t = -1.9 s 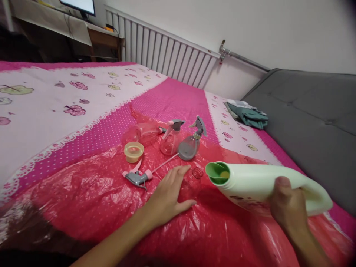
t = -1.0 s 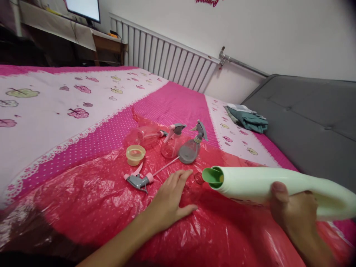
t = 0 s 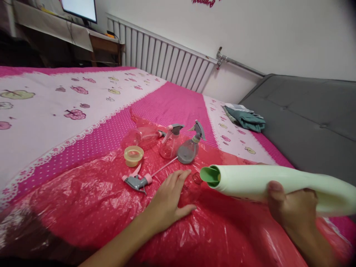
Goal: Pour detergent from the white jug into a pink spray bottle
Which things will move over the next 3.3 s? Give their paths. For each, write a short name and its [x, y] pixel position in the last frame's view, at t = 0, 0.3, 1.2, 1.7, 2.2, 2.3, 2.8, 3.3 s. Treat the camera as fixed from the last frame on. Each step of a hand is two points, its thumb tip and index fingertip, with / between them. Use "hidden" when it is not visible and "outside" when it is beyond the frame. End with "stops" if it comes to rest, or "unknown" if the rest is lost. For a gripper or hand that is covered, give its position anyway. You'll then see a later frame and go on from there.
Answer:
right hand: [269, 181]/[266, 180] [270, 182]/[270, 179] [267, 181]/[270, 182] [270, 182]/[271, 180] [269, 182]/[271, 180] [270, 181]/[271, 179] [270, 180]/[270, 174] [271, 182]/[272, 171]

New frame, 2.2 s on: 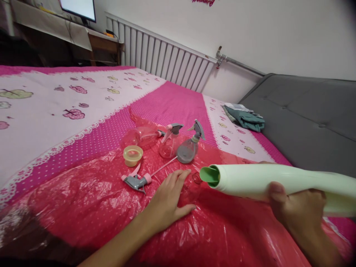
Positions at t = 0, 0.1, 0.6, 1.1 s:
right hand: [269, 181]/[271, 180] [270, 181]/[271, 178] [269, 180]/[269, 174] [271, 182]/[272, 171]

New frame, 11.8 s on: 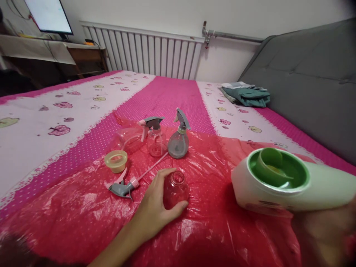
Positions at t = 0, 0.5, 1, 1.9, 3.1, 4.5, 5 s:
white detergent jug with green spout: hidden hidden hidden [271, 178] [272, 172] [274, 172] [276, 171]

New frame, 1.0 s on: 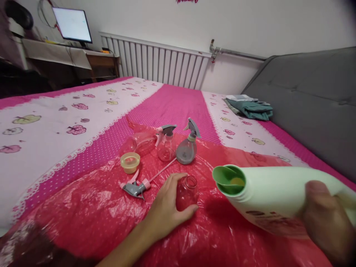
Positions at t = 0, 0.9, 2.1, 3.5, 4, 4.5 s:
white detergent jug with green spout: hidden [277, 188] [278, 182] [280, 182] stops

